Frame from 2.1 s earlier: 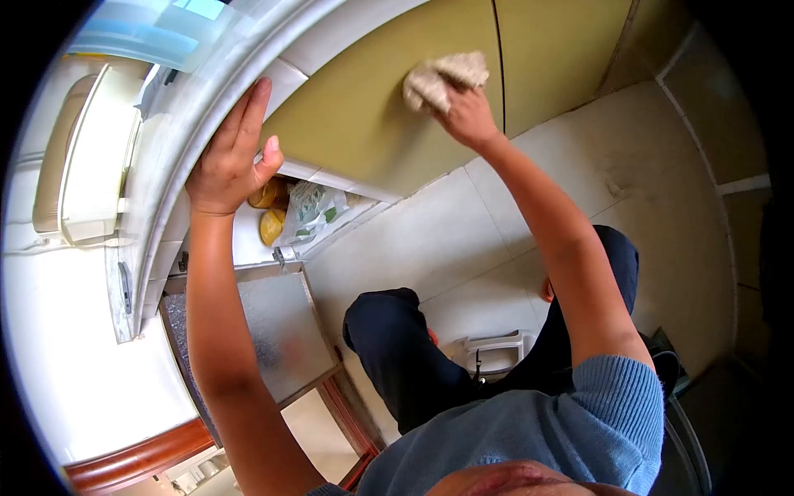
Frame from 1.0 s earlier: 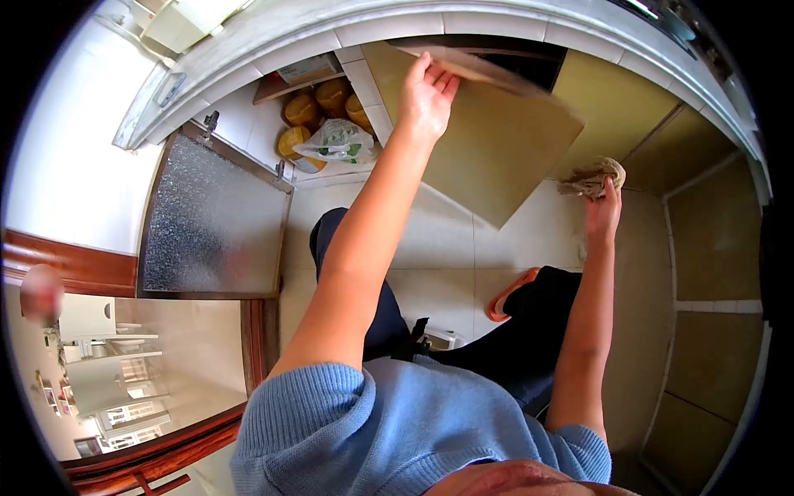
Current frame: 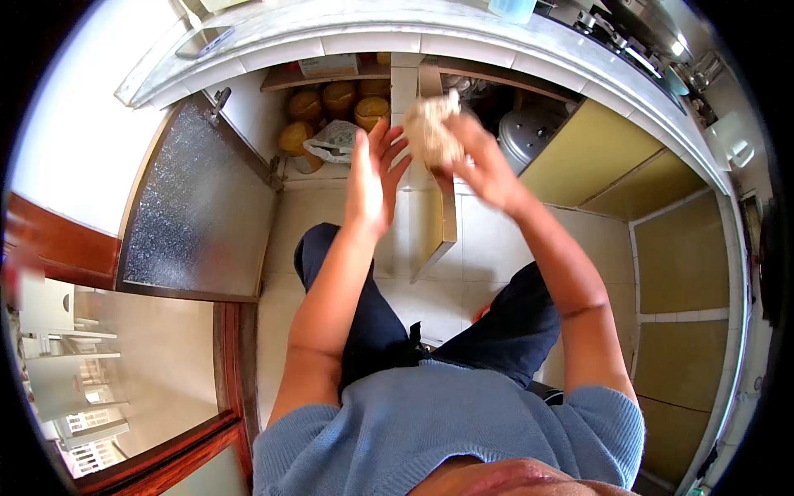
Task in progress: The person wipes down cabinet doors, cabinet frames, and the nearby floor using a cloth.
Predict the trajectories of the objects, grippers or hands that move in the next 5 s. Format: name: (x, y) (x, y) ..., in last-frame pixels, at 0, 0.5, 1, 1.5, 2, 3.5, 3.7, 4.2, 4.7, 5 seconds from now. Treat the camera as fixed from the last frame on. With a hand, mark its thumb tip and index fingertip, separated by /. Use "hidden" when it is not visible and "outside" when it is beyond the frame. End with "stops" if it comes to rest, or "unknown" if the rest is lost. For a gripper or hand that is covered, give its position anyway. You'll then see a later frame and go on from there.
beige cleaning cloth: (433, 129) (415, 63) (414, 242) (414, 154) (414, 67) (496, 142) (486, 84) (428, 75) (410, 67) (418, 133)
yellow-green cabinet door: (435, 186) (429, 162) (426, 160) (429, 195) (424, 172) (421, 159) (422, 154) (425, 155) (427, 160) (428, 167)
left hand: (365, 134)/(391, 124) (442, 235)/(418, 186) (448, 238)/(438, 199) (425, 228)/(406, 190) (436, 241)/(411, 187) (432, 238)/(411, 185) (432, 240)/(411, 185) (431, 235)/(418, 185) stops
right hand: (443, 164)/(437, 130) (423, 75)/(423, 59) (440, 255)/(420, 210) (433, 182)/(425, 141) (418, 83)/(424, 75) (547, 110)/(510, 103) (481, 89)/(481, 75) (428, 83)/(435, 76) (406, 80)/(419, 70) (424, 156)/(415, 122)

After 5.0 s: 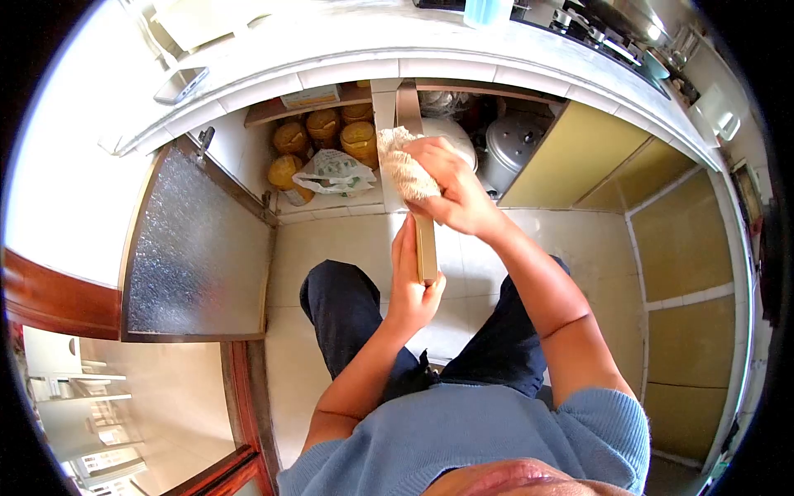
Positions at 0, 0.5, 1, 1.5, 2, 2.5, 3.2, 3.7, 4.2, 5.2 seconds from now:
beige cleaning cloth: (406, 167) (422, 219) (402, 125) (394, 129) (390, 111) (415, 197) (447, 303) (485, 158) (425, 142) (412, 218)
yellow-green cabinet door: (419, 198) (413, 170) (416, 199) (407, 217) (387, 224) (397, 208) (411, 197) (418, 196) stops
left hand: (430, 268)/(413, 222) (433, 270)/(417, 227) (430, 266)/(409, 220) (434, 272)/(407, 221) (436, 273)/(403, 222) (440, 270)/(413, 221) (436, 270)/(414, 233) (417, 273)/(405, 237) (420, 271)/(408, 242) (424, 277)/(412, 247)
right hand: (414, 190)/(402, 156) (434, 249)/(408, 202) (403, 150)/(399, 128) (391, 145)/(391, 133) (390, 127)/(388, 122) (419, 207)/(403, 176) (465, 345)/(435, 304) (485, 172)/(480, 149) (414, 168)/(414, 142) (409, 224)/(403, 214)

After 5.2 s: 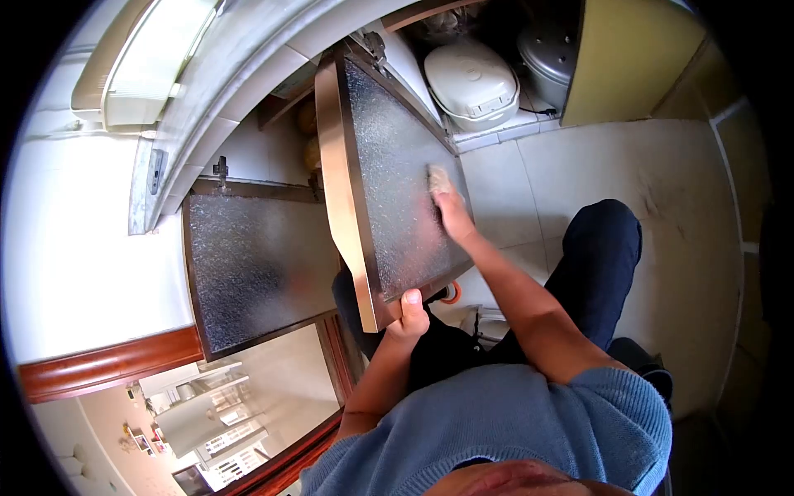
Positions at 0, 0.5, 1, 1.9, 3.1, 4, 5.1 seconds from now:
beige cleaning cloth: (439, 181) (396, 99) (388, 174) (471, 262) (419, 223) (374, 82) (369, 108)
yellow-green cabinet door: (397, 186) (401, 187) (405, 214) (370, 240) (393, 224) (453, 123) (471, 112)
left hand: (414, 292)/(398, 257) (415, 295)/(383, 255) (389, 319)/(378, 250) (421, 337)/(385, 240) (450, 256)/(427, 217) (410, 100)/(378, 81) (388, 119)/(376, 113)
right hand: (434, 191)/(430, 177) (391, 116)/(395, 97) (387, 204)/(383, 159) (473, 257)/(463, 248) (472, 248)/(452, 162) (555, 140)/(547, 78) (592, 116)/(573, 56)

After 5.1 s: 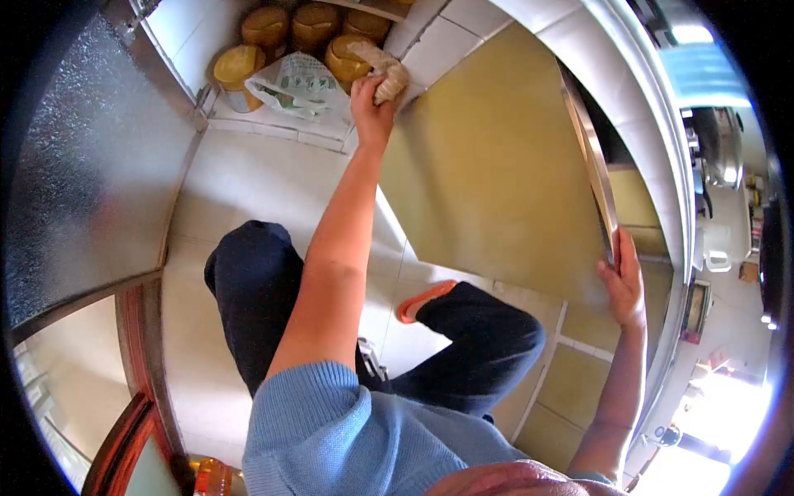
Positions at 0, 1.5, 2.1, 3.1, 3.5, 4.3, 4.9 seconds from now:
beige cleaning cloth: (383, 72) (562, 230) (613, 164) (604, 126) (607, 132) (604, 101) (568, 75)
yellow-green cabinet door: (496, 174) (529, 195) (540, 231) (549, 240) (549, 237) (552, 236) (560, 247)
left hand: (388, 98)/(385, 83) (547, 250)/(564, 225) (589, 205)/(613, 180) (598, 151)/(598, 106) (593, 141)/(603, 110) (587, 104)/(613, 95) (571, 70)/(564, 42)
right hand: (602, 267)/(615, 225) (629, 237)/(605, 229) (622, 244)/(602, 225) (621, 264)/(609, 252) (620, 255)/(607, 252) (626, 251)/(608, 244) (626, 260)/(606, 249)

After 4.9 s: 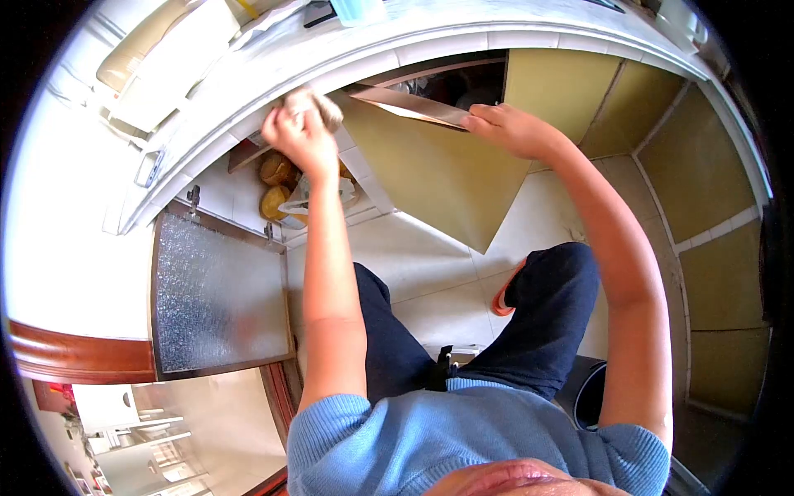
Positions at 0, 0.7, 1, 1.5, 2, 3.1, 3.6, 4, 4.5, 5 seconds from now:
beige cleaning cloth: (318, 109) (438, 79) (441, 80) (463, 46) (502, 43) (587, 66) (566, 105) (548, 194) (508, 185) (396, 210)
yellow-green cabinet door: (440, 164) (428, 188) (463, 134) stops
left hand: (312, 109)/(298, 106) (439, 74)/(431, 61) (438, 76)/(432, 66) (424, 71)/(365, 50) (410, 72)/(387, 58) (414, 70)/(408, 68) (394, 63)/(401, 59) (410, 217)/(410, 205) (403, 230)/(407, 225) (390, 211)/(393, 207)
right hand: (468, 121)/(477, 129) (461, 141)/(464, 152) (432, 105)/(448, 68) (477, 61)/(469, 45) (513, 52)/(510, 40) (588, 67)/(600, 52) (574, 96)/(571, 91) (570, 184)/(559, 168) (520, 173)/(525, 160) (405, 185)/(403, 180)

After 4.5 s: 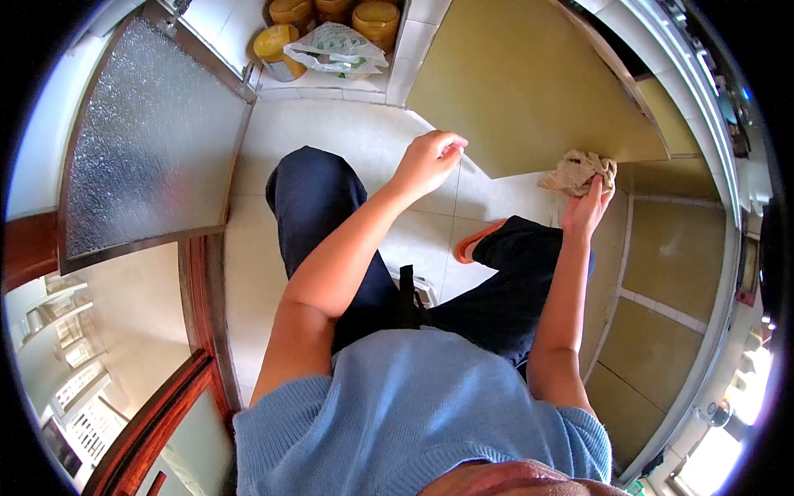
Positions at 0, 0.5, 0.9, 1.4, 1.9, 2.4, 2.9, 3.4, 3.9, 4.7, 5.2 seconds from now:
beige cleaning cloth: (579, 174) (429, 112) (384, 103) (300, 94) (322, 86) (364, 102) (369, 116) (287, 91) (305, 73) (369, 102) (346, 98)
left hand: (462, 148)/(465, 144) (422, 110)/(425, 107) (387, 100)/(387, 100) (308, 84)/(300, 87) (331, 85)/(324, 84) (381, 87)/(380, 84) (370, 114)/(371, 111) (302, 89)/(293, 90) (321, 77)/(314, 69) (367, 101)/(360, 96) (362, 94)/(353, 95)
right hand: (600, 175)/(606, 166) (464, 95)/(460, 88) (465, 103)/(459, 96) (457, 114)/(450, 108) (447, 114)/(439, 108) (440, 112)/(432, 105) (431, 110)/(423, 103) unknown

